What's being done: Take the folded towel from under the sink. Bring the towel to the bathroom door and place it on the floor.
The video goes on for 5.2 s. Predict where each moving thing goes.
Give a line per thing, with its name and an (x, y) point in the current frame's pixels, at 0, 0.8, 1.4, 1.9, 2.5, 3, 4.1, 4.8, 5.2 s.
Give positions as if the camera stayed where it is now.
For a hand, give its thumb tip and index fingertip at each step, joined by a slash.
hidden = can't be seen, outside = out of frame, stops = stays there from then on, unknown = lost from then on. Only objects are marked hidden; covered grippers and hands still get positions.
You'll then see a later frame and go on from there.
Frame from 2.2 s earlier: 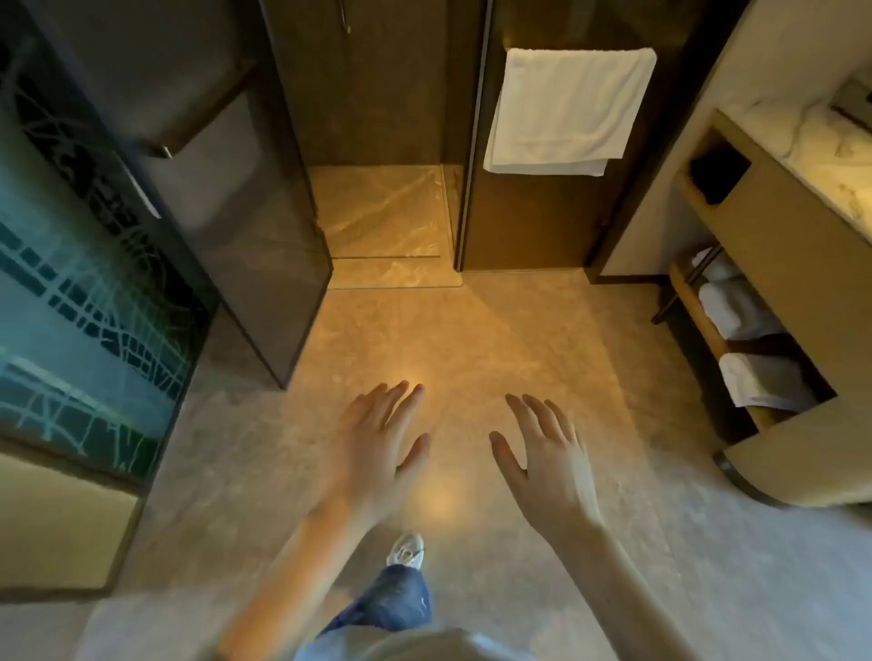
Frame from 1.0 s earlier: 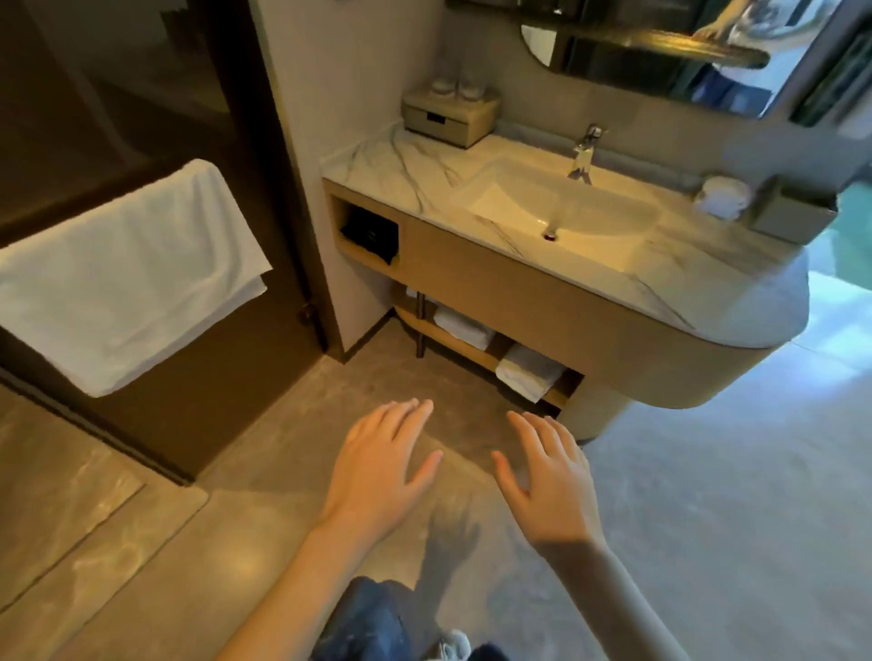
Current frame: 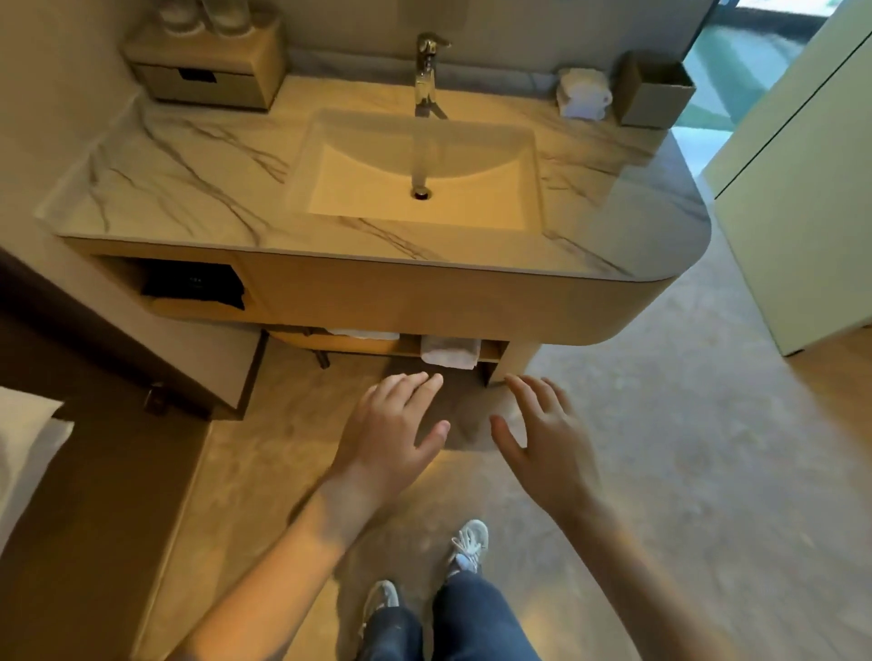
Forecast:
white folded towel: (451, 352) (451, 352) (451, 352) (451, 352) (449, 340) (447, 350) (445, 425) (468, 405) (534, 208)
left hand: (442, 421)/(436, 384) (431, 360)/(428, 347) (436, 388)/(435, 372) (432, 404)/(435, 388) (433, 342)/(432, 331) (433, 361)/(433, 350) (428, 441)/(427, 416) (432, 449)/(424, 387) (469, 259)/(465, 146)
right hand: (495, 414)/(511, 381) (457, 355)/(466, 345) (446, 389)/(454, 374) (454, 397)/(459, 382) (464, 340)/(468, 328) (460, 360)/(466, 350) (452, 442)/(462, 422) (489, 456)/(505, 403) (573, 265)/(633, 179)

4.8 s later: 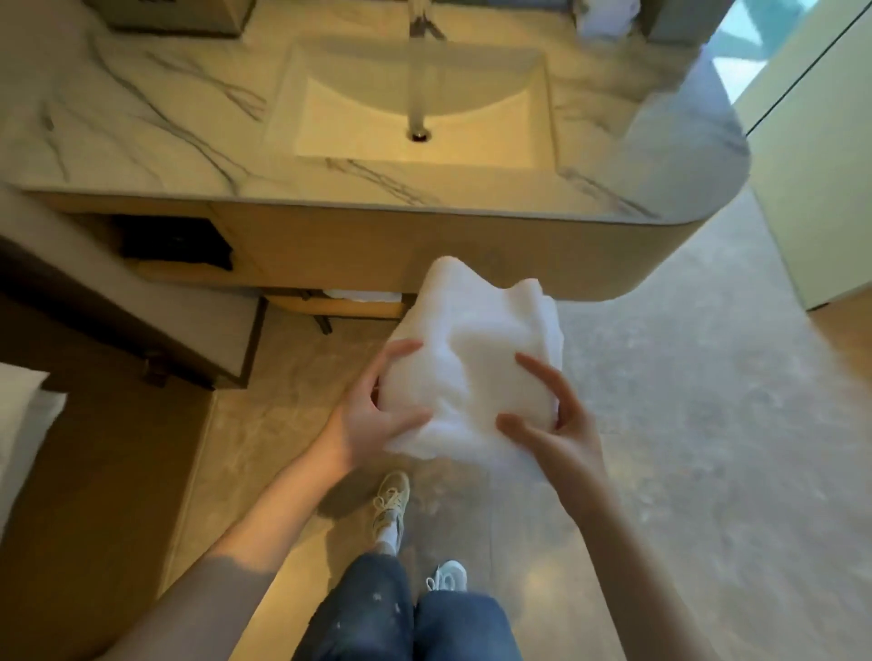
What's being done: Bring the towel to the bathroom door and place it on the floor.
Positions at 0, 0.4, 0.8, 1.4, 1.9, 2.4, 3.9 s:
white folded towel: (474, 365) (577, 52) outside outside outside (547, 162) outside
left hand: (434, 415)/(423, 346) (470, 165)/outside outside (428, 13)/outside (521, 34)/outside (519, 293)/(429, 202) outside
right hand: (499, 421)/(516, 362) (614, 168)/(711, 26) outside (561, 12)/outside (613, 23)/outside (555, 188)/(526, 67) outside

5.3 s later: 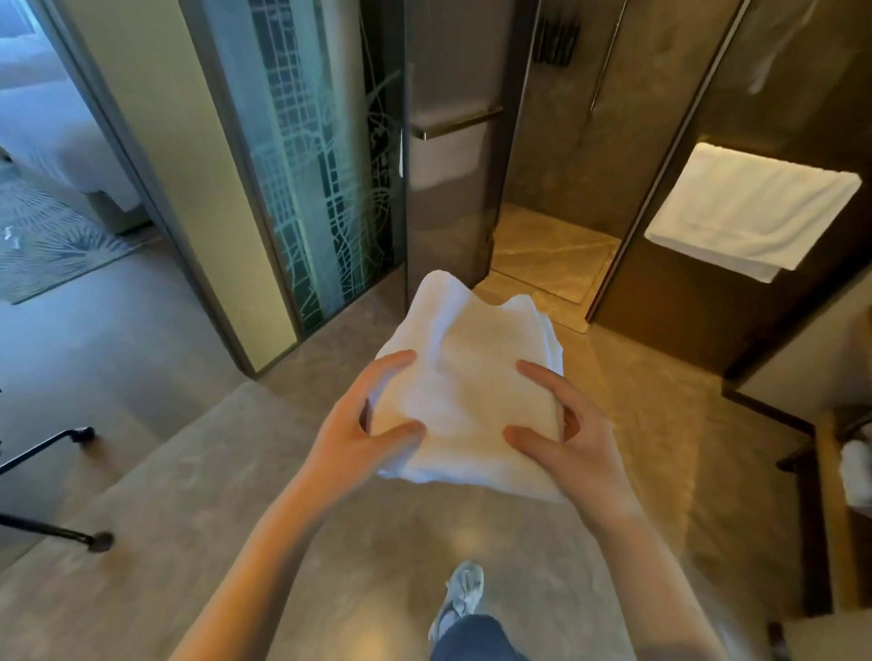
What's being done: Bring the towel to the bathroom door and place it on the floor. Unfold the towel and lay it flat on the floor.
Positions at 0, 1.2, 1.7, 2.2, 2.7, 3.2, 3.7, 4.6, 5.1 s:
white folded towel: (470, 390) (470, 171) (514, 164) (579, 161) (587, 158) (579, 190) (558, 275) (539, 335) (539, 335)
left hand: (420, 424)/(417, 353) (441, 166)/(448, 141) (487, 161)/(497, 140) (560, 158)/(564, 139) (570, 155)/(575, 136) (560, 192)/(565, 176) (544, 277)/(545, 261) (529, 335)/(530, 324) (538, 329)/(541, 321)
right hand: (507, 433)/(521, 367) (479, 178)/(493, 150) (520, 169)/(535, 143) (590, 165)/(601, 142) (598, 164)/(608, 145) (585, 193)/(594, 178) (562, 280)/(569, 269) (542, 341)/(548, 335) (542, 331)/(547, 325)

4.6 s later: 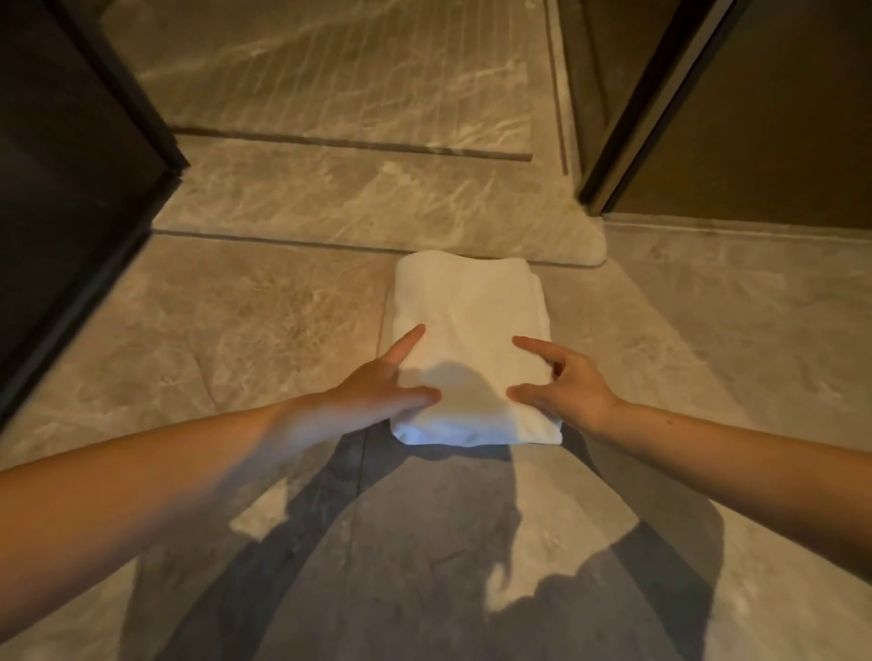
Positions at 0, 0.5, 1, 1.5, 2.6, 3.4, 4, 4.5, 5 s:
white folded towel: (473, 349) (474, 349) (474, 349) (474, 349) (466, 352) (463, 353) (441, 347) (383, 357) (390, 344)
left hand: (442, 391)/(424, 321) (468, 339)/(461, 291) (465, 345)/(457, 300) (481, 364)/(476, 308) (447, 329)/(456, 319) (478, 320)/(484, 275) (390, 284)/(389, 261) (244, 372)/(227, 345) (382, 338)/(389, 294)
right hand: (507, 392)/(513, 343) (484, 339)/(490, 297) (481, 348)/(488, 304) (525, 333)/(522, 291) (523, 380)/(518, 342) (504, 396)/(508, 339) (458, 391)/(471, 323) (419, 400)/(427, 319) (404, 331)/(403, 287)

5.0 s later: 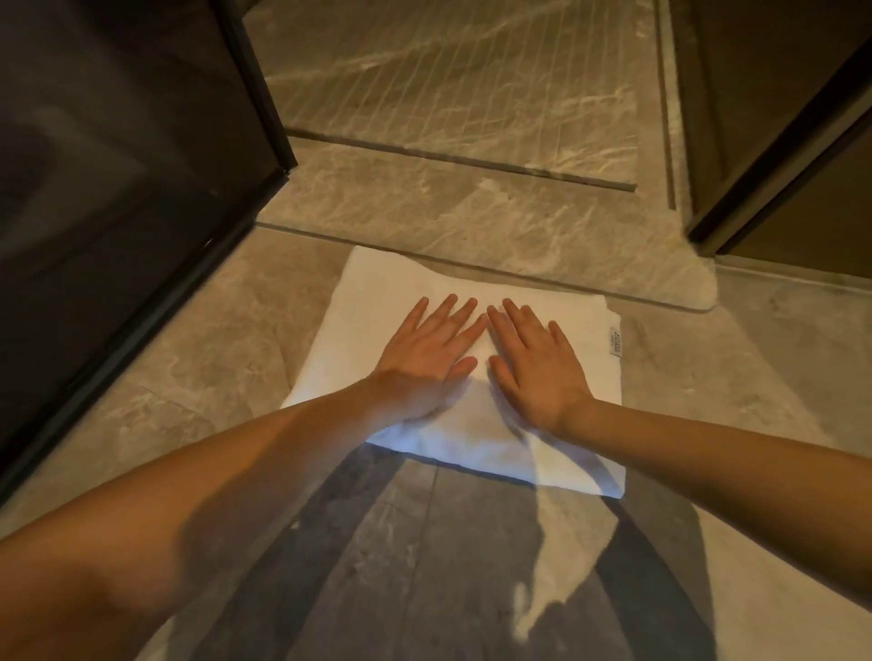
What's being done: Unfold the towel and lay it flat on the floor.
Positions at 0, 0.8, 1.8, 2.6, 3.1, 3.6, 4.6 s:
white folded towel: (470, 375) (470, 375) (465, 353) (475, 369) (471, 379) (470, 407) (448, 466)
left hand: (470, 357)/(481, 313) (420, 290)/(433, 257) (392, 260)/(403, 233) (359, 265)/(398, 285) (334, 299)/(380, 289) (295, 412)/(339, 394) (341, 417)/(356, 420)
right hand: (493, 354)/(496, 308) (513, 346)/(509, 305) (470, 288)/(474, 212) (509, 310)/(490, 324) (479, 347)/(450, 346) (434, 446)/(410, 452) (438, 400)/(420, 418)

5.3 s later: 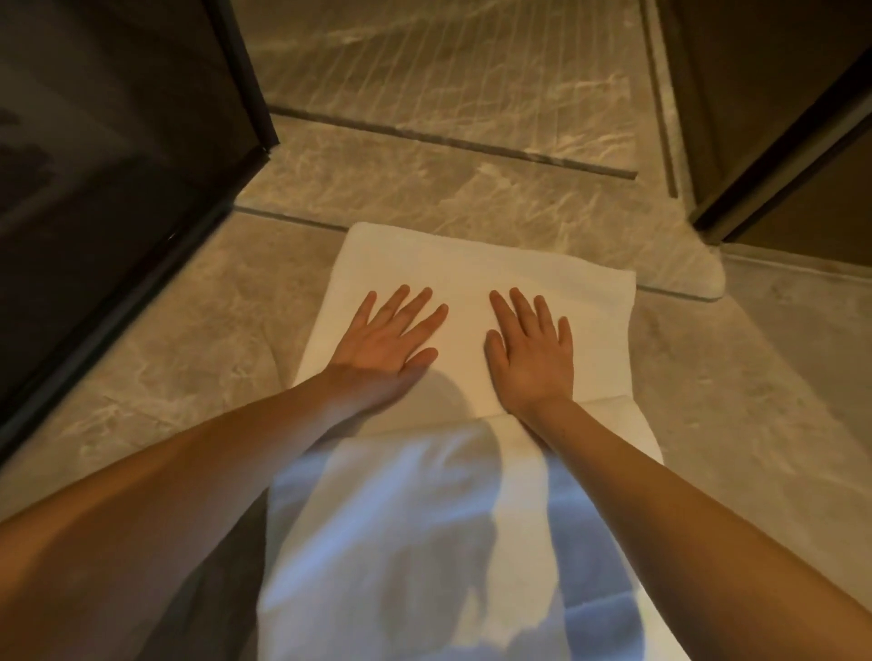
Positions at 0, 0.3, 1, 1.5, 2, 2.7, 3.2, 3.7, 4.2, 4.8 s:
white folded towel: (466, 436) (466, 436) (466, 436) (466, 436) (466, 436) (466, 436) (466, 436) (662, 497) (677, 497) (693, 525)
left hand: (429, 349)/(442, 305) (437, 338)/(446, 295) (417, 381)/(436, 342) (399, 507)/(412, 414) (405, 483)/(420, 421) (527, 505)/(550, 456) (636, 528)/(651, 464) (809, 497)/(814, 498) (853, 510)/outside (818, 480)/(842, 501)
right hand: (494, 332)/(496, 294) (497, 323)/(501, 284) (469, 513)/(442, 480) (428, 606)/(396, 542) (420, 624)/(396, 559) (598, 485)/(590, 433) (706, 500)/(689, 446) (860, 593)/(865, 588) outside outside/(817, 566)

